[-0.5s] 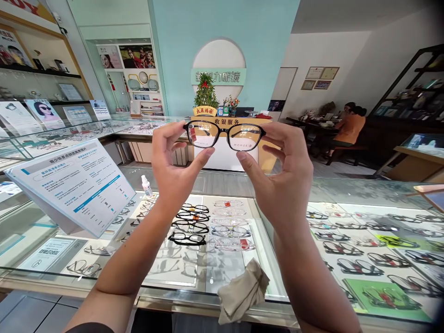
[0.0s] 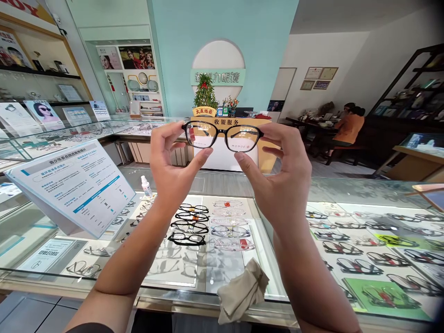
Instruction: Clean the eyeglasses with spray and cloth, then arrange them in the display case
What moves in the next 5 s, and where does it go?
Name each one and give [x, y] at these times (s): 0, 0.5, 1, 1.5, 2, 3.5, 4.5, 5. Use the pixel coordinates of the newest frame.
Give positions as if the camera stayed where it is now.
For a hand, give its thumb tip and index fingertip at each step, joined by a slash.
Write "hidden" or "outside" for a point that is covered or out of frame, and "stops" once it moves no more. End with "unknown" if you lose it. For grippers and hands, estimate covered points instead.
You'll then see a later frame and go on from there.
left hand: [213, 152]/[184, 122] [216, 160]/[183, 122] [215, 156]/[183, 127] [216, 160]/[184, 126] [214, 157]/[176, 124] [218, 158]/[183, 128] [217, 161]/[184, 126] [214, 163]/[186, 129]
right hand: [240, 154]/[252, 127] [239, 154]/[251, 127] [238, 155]/[252, 128] [237, 153]/[252, 126] [246, 148]/[252, 123] [260, 136]/[253, 136] [262, 135]/[252, 138] [257, 135]/[248, 142]

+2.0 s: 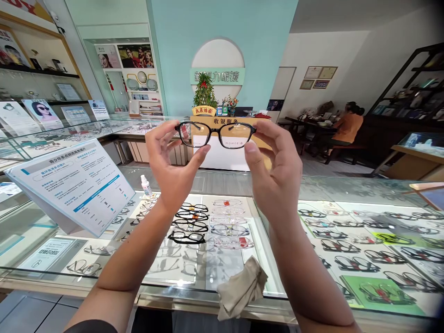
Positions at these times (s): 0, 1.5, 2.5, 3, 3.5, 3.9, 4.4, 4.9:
thick black-framed eyeglasses: [216, 134] [221, 139] [222, 138] [220, 140] [218, 142] [222, 161] [220, 162] [219, 136]
left hand: [214, 156]/[176, 124] [217, 157]/[183, 127] [217, 160]/[183, 125] [214, 162]/[185, 128] [214, 164]/[186, 123] [221, 177]/[206, 134] [221, 175]/[209, 133] [224, 155]/[220, 155]
right hand: [245, 147]/[251, 122] [259, 136]/[252, 135] [261, 134]/[251, 137] [256, 135]/[247, 141] [250, 141]/[246, 139] [227, 157]/[227, 162] [224, 161]/[223, 168] [222, 154]/[222, 152]

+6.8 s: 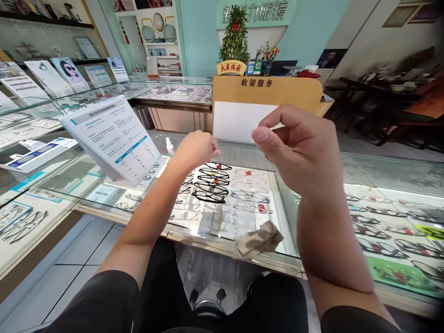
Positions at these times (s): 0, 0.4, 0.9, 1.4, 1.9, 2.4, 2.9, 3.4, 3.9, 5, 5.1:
thin-rimmed eyeglasses: hidden hidden [173, 185] [234, 163] [243, 158] [245, 164] [247, 161] [246, 161] [253, 163] [246, 161] [247, 160]
left hand: [216, 154]/[212, 154] [171, 190]/[172, 188] [176, 188]/[174, 191] [237, 161]/[229, 168] [246, 162]/[237, 167] [248, 166]/[239, 170] [248, 168]/[243, 165] [246, 169]/[243, 167] [250, 171]/[246, 169] [244, 164]/[239, 164] [239, 160]/[234, 161]
right hand: [246, 137]/[264, 144] [240, 154]/[250, 166] [260, 148]/[253, 164] [270, 146]/[264, 168] [258, 157]/[267, 173] [247, 166]/[252, 171] [249, 165]/[251, 168] [264, 157]/[278, 151] [259, 164]/[275, 142] [236, 173]/[233, 163] [237, 172]/[235, 162]

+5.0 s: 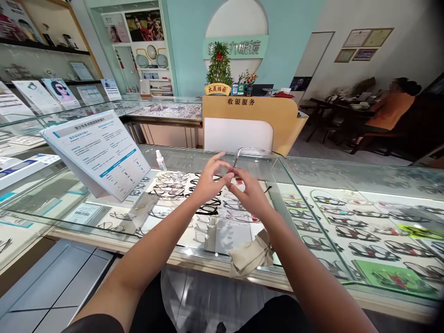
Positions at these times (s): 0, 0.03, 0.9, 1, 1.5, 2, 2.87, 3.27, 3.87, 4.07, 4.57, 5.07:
thin-rimmed eyeglasses: [234, 169] [235, 168] [245, 163] [244, 163] [247, 163] [236, 172] [246, 166] [249, 164] [249, 165] [249, 165] [251, 164] [272, 157]
small white spray bottle: [161, 160] [161, 160] [158, 157] [159, 158] [190, 156] [209, 166] [224, 179] [197, 154] [191, 161] [192, 162] [191, 161] [194, 163]
left hand: [233, 172]/[228, 172] [227, 168]/[223, 169] [164, 159]/[156, 153] [165, 162]/[160, 158] [194, 145]/[198, 155] [201, 144]/[212, 172] [235, 174]/[222, 182] [203, 155]/[200, 159] [193, 164]/[191, 160] [193, 166]/[192, 162] [193, 167]/[190, 160] [235, 183]/[226, 188]
right hand: [226, 182]/[223, 172] [227, 181]/[224, 171] [237, 172]/[231, 167] [236, 172]/[231, 168] [241, 166]/[232, 170] [231, 175]/[223, 184] [243, 167]/[232, 173] [246, 165]/[236, 170] [245, 165]/[236, 170] [246, 165]/[236, 169] [247, 164]/[237, 169] [270, 153]/[257, 158]

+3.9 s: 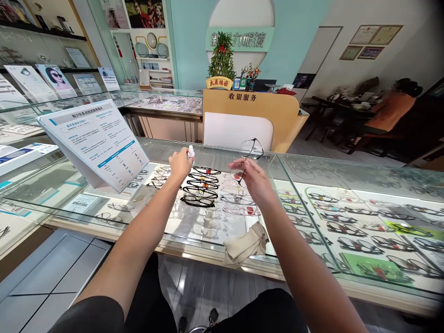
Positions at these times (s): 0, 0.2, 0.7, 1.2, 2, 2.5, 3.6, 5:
thin-rimmed eyeglasses: [248, 159] [248, 160] [249, 159] [271, 152] [266, 152] [265, 152] [266, 153] [254, 157]
beige cleaning cloth: [246, 243] [246, 243] [246, 243] [246, 243] [249, 237] [246, 235] [241, 220] [231, 183]
left hand: [192, 158]/[190, 154] [193, 160]/[191, 156] [192, 161]/[190, 154] [233, 177]/[223, 182] [242, 234]/[249, 233] [248, 238]/[248, 232] [252, 208]/[233, 206] [240, 168]/[225, 169]
right hand: [244, 160]/[235, 164] [244, 159]/[235, 164] [245, 158]/[236, 163] [269, 148]/[256, 153] [267, 148]/[251, 155] [264, 149]/[249, 155] [263, 150]/[251, 155] [251, 157]/[239, 162]

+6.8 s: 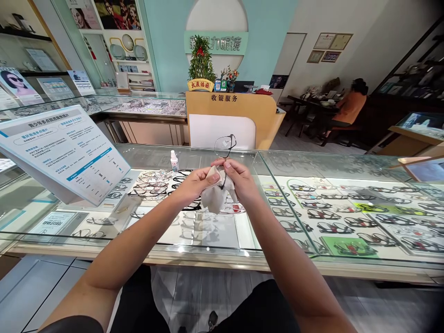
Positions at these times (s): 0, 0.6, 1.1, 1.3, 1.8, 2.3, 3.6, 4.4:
thin-rimmed eyeglasses: [225, 159] [211, 147] [210, 148] [209, 148] [206, 147] [206, 147] [224, 165] [223, 163]
beige cleaning cloth: [218, 190] [206, 179] [208, 182] [207, 178] [208, 176] [209, 174] [214, 188] [212, 190]
left hand: [221, 174]/[220, 182] [208, 159]/[211, 164] [211, 162]/[213, 167] [210, 161]/[211, 166] [207, 158]/[209, 166] [210, 160]/[208, 168] [216, 167]/[217, 179] [217, 170]/[218, 173]
right hand: [224, 162]/[215, 166] [215, 170]/[219, 173] [219, 163]/[222, 165] [215, 171]/[218, 168] [214, 169]/[219, 169] [237, 155]/[232, 160] [222, 165]/[219, 171] [220, 166]/[217, 171]

